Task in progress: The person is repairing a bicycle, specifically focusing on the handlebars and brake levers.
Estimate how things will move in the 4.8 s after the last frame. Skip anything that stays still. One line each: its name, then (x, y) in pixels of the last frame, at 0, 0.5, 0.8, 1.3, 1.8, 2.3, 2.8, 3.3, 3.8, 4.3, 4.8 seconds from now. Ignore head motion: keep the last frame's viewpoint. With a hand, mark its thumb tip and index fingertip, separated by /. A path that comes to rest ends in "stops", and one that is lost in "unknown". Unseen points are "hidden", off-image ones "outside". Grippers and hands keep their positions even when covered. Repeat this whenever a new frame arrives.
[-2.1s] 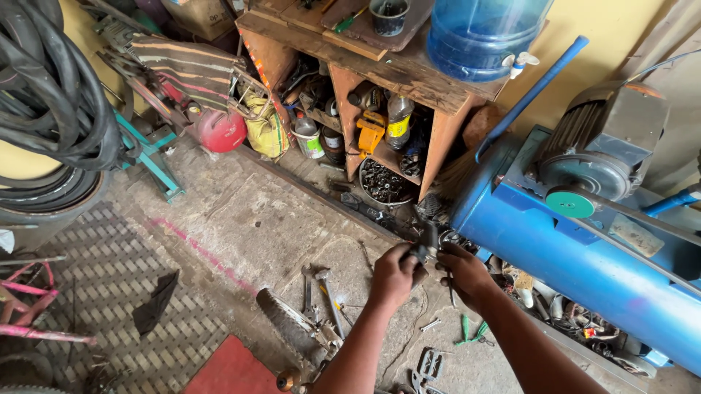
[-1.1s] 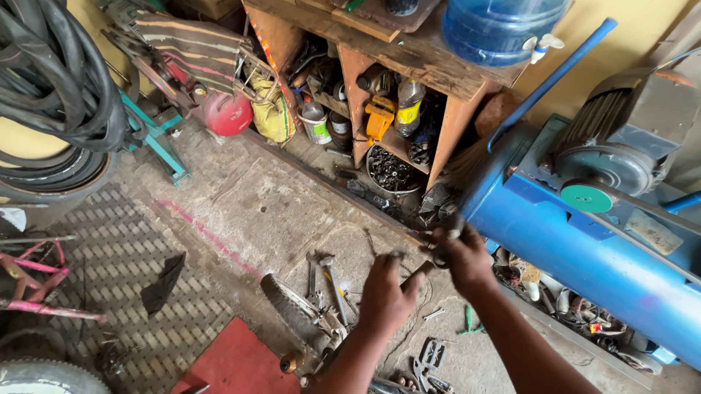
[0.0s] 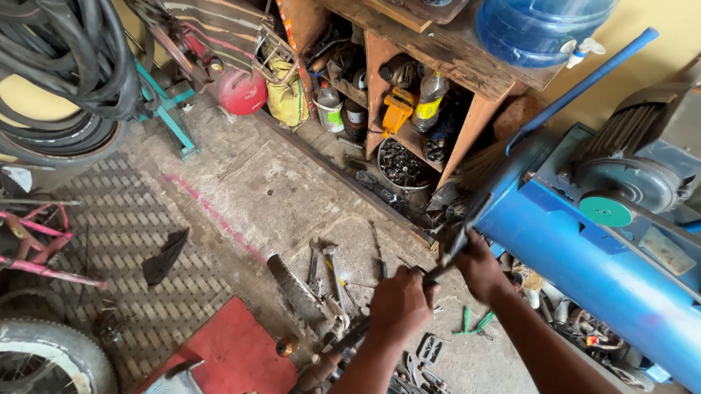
black and silver brake lever: (458, 243) (466, 236) (458, 238) (389, 240) (408, 223) (421, 199) hidden hidden hidden (399, 181) (377, 152)
steel claw hammer: hidden hidden hidden hidden outside outside outside outside (367, 389) (381, 371) (403, 343)
black bicycle with yellow spring: (345, 350) (349, 346) (353, 348) (368, 391) (395, 379) (375, 371) (367, 369) (385, 317) (385, 313) (343, 385) (276, 342)
L-shaped hex key: (418, 270) (433, 273) (424, 271) (368, 273) hidden hidden hidden hidden hidden hidden hidden
left hand: (435, 286)/(415, 291) (445, 292)/(425, 295) (443, 289)/(421, 291) (396, 293)/(374, 285) (398, 279)/(387, 270) (405, 248)/(394, 242) (349, 241)/(349, 214) (339, 261)/(338, 245) (335, 262)/(333, 250) (337, 242)/(332, 228) (308, 251)/(296, 237)
right hand: (448, 259)/(444, 245) (462, 261)/(468, 238) (463, 256)/(460, 232) (398, 259)/(397, 238) (412, 246)/(409, 227) (414, 273)/(433, 247) (358, 375)/(362, 365) outside outside/(360, 393) unknown

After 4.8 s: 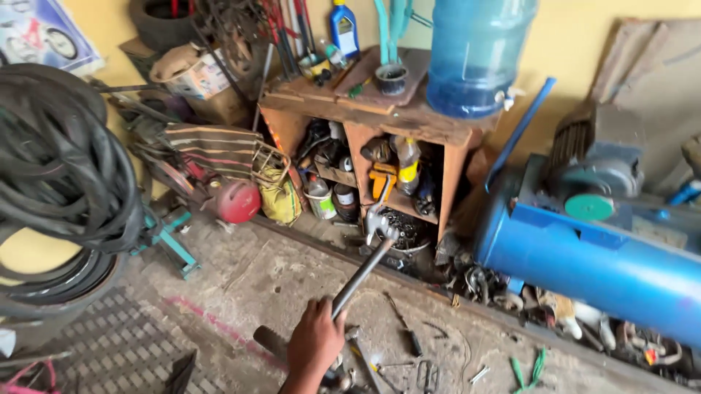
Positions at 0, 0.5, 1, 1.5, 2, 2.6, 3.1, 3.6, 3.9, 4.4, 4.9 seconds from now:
black and silver brake lever: (377, 219) (341, 271) (326, 284) (332, 288) (347, 276) (354, 284) (362, 281) (364, 276) (364, 276) (352, 263) (394, 279)
steel claw hammer: outside (461, 324) (426, 294) (416, 287) (438, 256) (416, 286) (432, 271) (455, 282) (455, 278) (446, 300) (445, 284)
black bicycle with yellow spring: (340, 372) outside (328, 376) (359, 354) stops
left hand: (340, 311)/(327, 302) (314, 369)/(295, 372) (311, 356)/(290, 347) (334, 288)/(332, 295) (353, 280)/(352, 287) (360, 288)/(355, 294) (373, 285)/(366, 292) (372, 282)/(366, 290) (374, 284)/(367, 290) (356, 269)/(355, 278) (391, 275)/(383, 260)

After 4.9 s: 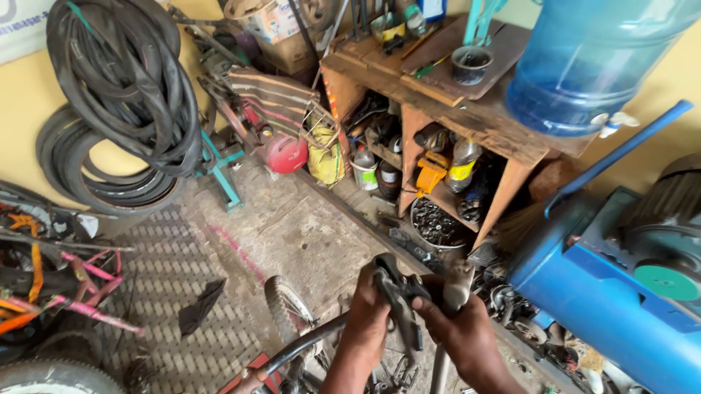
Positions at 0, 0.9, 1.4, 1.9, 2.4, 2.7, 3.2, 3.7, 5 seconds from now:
black and silver brake lever: (396, 293) (452, 313) (488, 312) (561, 309) (584, 299) (586, 292) (592, 296) (612, 302) (638, 294)
steel claw hammer: (449, 323) (542, 350) (561, 370) outside (615, 390) (618, 386) outside outside outside
L-shaped hex key: hidden hidden hidden (515, 315) (485, 259) (517, 234) (537, 214) (542, 233) outside
left hand: (392, 292)/(392, 267) (486, 326)/(494, 309) (507, 338)/(513, 314) (514, 331)/(522, 336) (503, 282)/(507, 280) (528, 256)/(536, 248) (568, 254)/(571, 245) (581, 270)/(580, 262) outside
right hand: (417, 300)/(417, 288) (501, 338)/(504, 319) (519, 349)/(529, 320) (580, 339)/(575, 323) (604, 341)/(597, 320) (607, 334)/(595, 309) (612, 339)/(597, 317) (613, 336)/(601, 317) (644, 347)/(624, 340)

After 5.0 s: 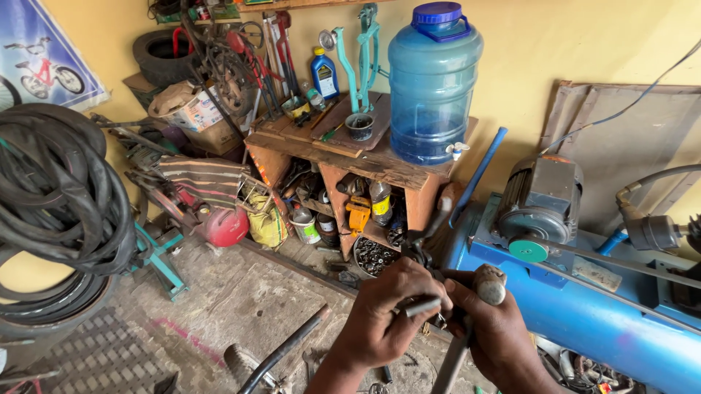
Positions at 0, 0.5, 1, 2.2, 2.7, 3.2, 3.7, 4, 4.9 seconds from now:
black and silver brake lever: (423, 246) (426, 251) (440, 279) (425, 283) (407, 285) (386, 289) (379, 290) (377, 293) (383, 298)
steel claw hammer: (467, 326) (475, 326) (469, 329) (461, 329) (456, 331) (453, 332) stops
L-shaped hex key: (422, 306) (409, 296) (363, 227) (391, 277) hidden hidden hidden hidden hidden
left hand: (437, 299)/(439, 295) (428, 300)/(433, 290) (380, 242)/(383, 238) (409, 284)/(411, 292) (402, 289)/(411, 289) (391, 293)/(400, 296) (385, 295)/(400, 309) (382, 299)/(397, 312) (379, 303)/(405, 302)
right hand: (452, 284)/(447, 285) (455, 282)/(454, 288) (446, 298)/(448, 287) (439, 297)/(433, 283) (430, 304)/(429, 288) (421, 316)/(427, 292) (414, 321)/(419, 296) stops

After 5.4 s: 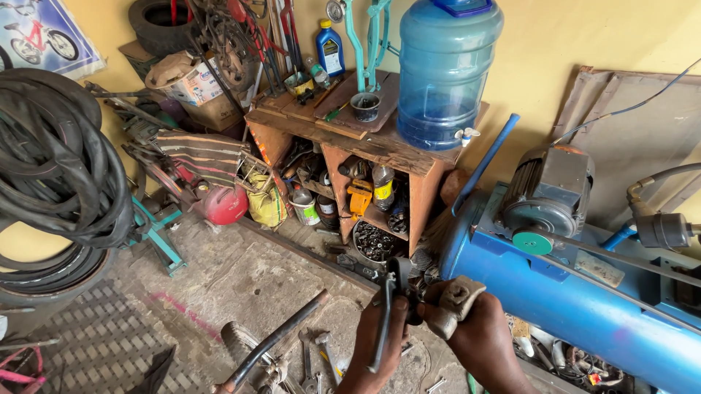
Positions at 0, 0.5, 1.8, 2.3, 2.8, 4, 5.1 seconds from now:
black and silver brake lever: (394, 289) (356, 267) hidden hidden (302, 276) (321, 285) (324, 301)
steel claw hammer: (452, 312) (475, 325) (444, 182) (428, 156) (383, 262) (353, 330) (378, 340)
left hand: (396, 303)/(410, 311) (374, 281)/(378, 298) unknown
right hand: (422, 308)/(428, 301) (449, 294)/(447, 289) (429, 186)/(437, 184) (412, 160)/(429, 157) (367, 241)/(368, 243) (330, 304)/(333, 304) (344, 319)/(356, 327)

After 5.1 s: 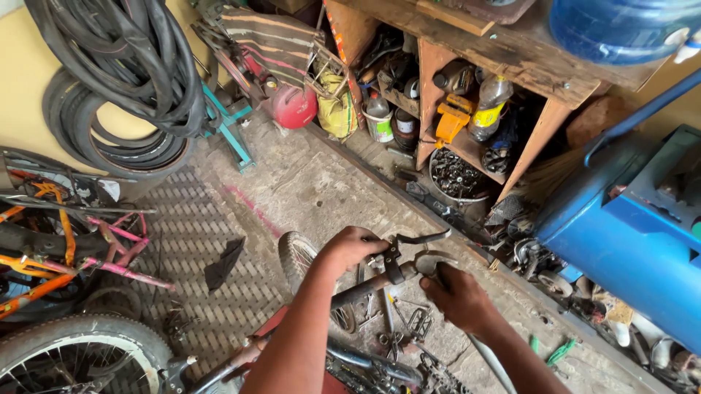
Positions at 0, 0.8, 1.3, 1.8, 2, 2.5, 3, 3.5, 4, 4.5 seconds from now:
black and silver brake lever: (399, 252) (410, 260) (416, 258) (422, 252) (422, 248) (419, 246) (417, 254) (410, 248) (415, 246) (418, 249)
steel claw hammer: (462, 317) (493, 307) (493, 317) (512, 302) (498, 317) (497, 304) (477, 306) (454, 299) (479, 302) (482, 314)
left hand: (389, 243)/(375, 241) (396, 267)/(404, 246) (404, 269)/(412, 247) (408, 262)/(419, 235) (409, 258)/(420, 229) (403, 257)/(418, 229) (391, 256)/(410, 239) (399, 235)/(402, 234) (410, 237)/(408, 246) (411, 234)/(412, 242)
right hand: (422, 282)/(435, 294) (455, 270)/(455, 264) (466, 280)/(463, 287) (494, 257)/(487, 267) (470, 276)/(466, 284) (470, 270)/(470, 276) (457, 277)/(459, 278) (424, 281)/(435, 278) (449, 268)/(453, 270) (468, 273)/(462, 272)

